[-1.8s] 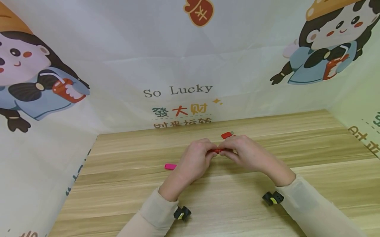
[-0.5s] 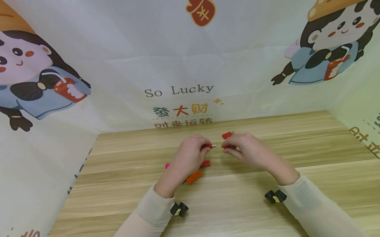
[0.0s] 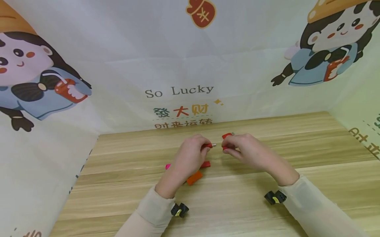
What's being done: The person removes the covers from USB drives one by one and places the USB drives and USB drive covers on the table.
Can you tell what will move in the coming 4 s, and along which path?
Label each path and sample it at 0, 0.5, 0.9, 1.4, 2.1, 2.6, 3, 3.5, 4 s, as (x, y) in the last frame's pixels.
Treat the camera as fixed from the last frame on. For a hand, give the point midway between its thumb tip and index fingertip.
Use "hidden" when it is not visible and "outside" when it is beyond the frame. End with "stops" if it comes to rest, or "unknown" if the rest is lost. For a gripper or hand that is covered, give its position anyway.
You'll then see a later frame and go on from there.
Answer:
red USB drive: (208, 145) (209, 145) (210, 142) stops
red USB drive cover: (225, 148) (230, 150) (234, 153) (238, 156) (240, 160) stops
left hand: (205, 145) (206, 145) (206, 142) (205, 139) (206, 136) stops
right hand: (216, 149) (222, 150) (226, 153) (229, 155) (232, 159) stops

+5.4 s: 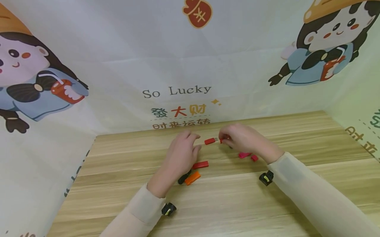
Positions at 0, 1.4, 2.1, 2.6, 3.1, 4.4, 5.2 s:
left hand: (195, 140) (186, 157) (186, 157) (187, 155) (189, 153) (195, 163) (195, 162)
right hand: (215, 141) (211, 141) (211, 140) (212, 137) (214, 139) (221, 151) (221, 152)

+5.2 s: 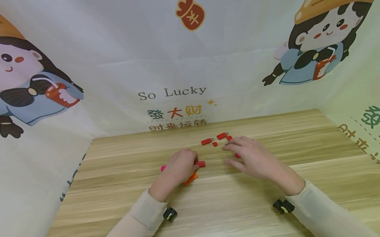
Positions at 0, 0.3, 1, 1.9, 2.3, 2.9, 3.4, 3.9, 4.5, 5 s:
red USB drive: (198, 164) (197, 164) (199, 160) (203, 158) (205, 159) (206, 161) (207, 161) (206, 163) stops
red USB drive cover: (203, 163) (203, 163) (204, 159) (209, 157) (210, 159) (212, 160) (213, 161) stops
left hand: (192, 163) (192, 163) (194, 159) (199, 157) (200, 158) (201, 159) (202, 160) (203, 161) stops
right hand: (217, 153) (217, 153) (212, 153) (205, 154) (204, 156) (204, 160) (204, 161) stops

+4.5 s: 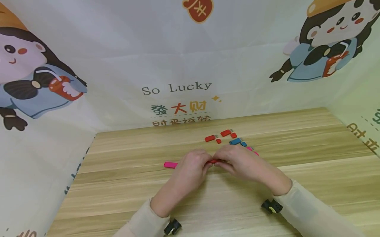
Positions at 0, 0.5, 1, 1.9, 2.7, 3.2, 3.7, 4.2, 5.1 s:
red USB drive: (211, 162) (211, 162) (211, 161) (209, 159) (207, 157) (206, 155) (208, 150) (210, 147) (215, 146)
red USB drive cover: (217, 161) (217, 161) (218, 160) (219, 158) (224, 156) (229, 155) (234, 155) (238, 156) (240, 158)
left hand: (208, 160) (208, 160) (208, 159) (206, 158) (205, 156) (204, 154) (204, 149) (205, 146) (208, 143)
right hand: (207, 160) (208, 161) (208, 160) (209, 158) (215, 156) (220, 155) (225, 155) (229, 156) (231, 158)

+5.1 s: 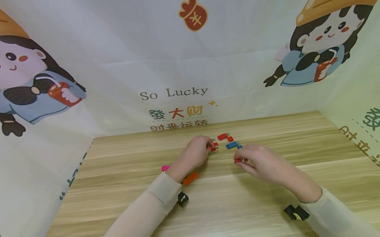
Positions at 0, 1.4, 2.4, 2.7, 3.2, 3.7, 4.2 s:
red USB drive cover: (237, 161) (236, 163) (233, 157) (231, 155) (228, 154) (226, 154) (224, 154)
left hand: (205, 146) (209, 147) (206, 143) (204, 144) (200, 149) (193, 156) (188, 161)
right hand: (228, 161) (227, 162) (225, 157) (224, 155) (221, 154) (218, 152) (217, 152)

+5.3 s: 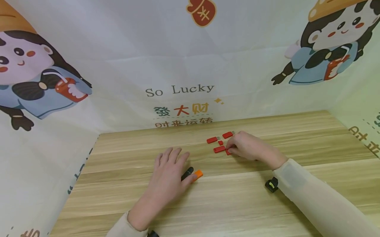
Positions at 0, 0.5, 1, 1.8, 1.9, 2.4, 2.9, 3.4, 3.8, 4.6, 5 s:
pink USB drive: (176, 167) (176, 167) (176, 167) (176, 167) (176, 167) (176, 167) (178, 166) (178, 168) (178, 169) (186, 165) (193, 163)
left hand: (189, 161) (186, 160) (182, 158) (175, 155) (175, 155) (175, 158) (173, 162) (172, 164) (171, 166) (178, 160) (184, 158)
right hand: (221, 148) (221, 148) (221, 147) (225, 150) (225, 151) (225, 155) (223, 159) (223, 159) (222, 158) (220, 154) (217, 153)

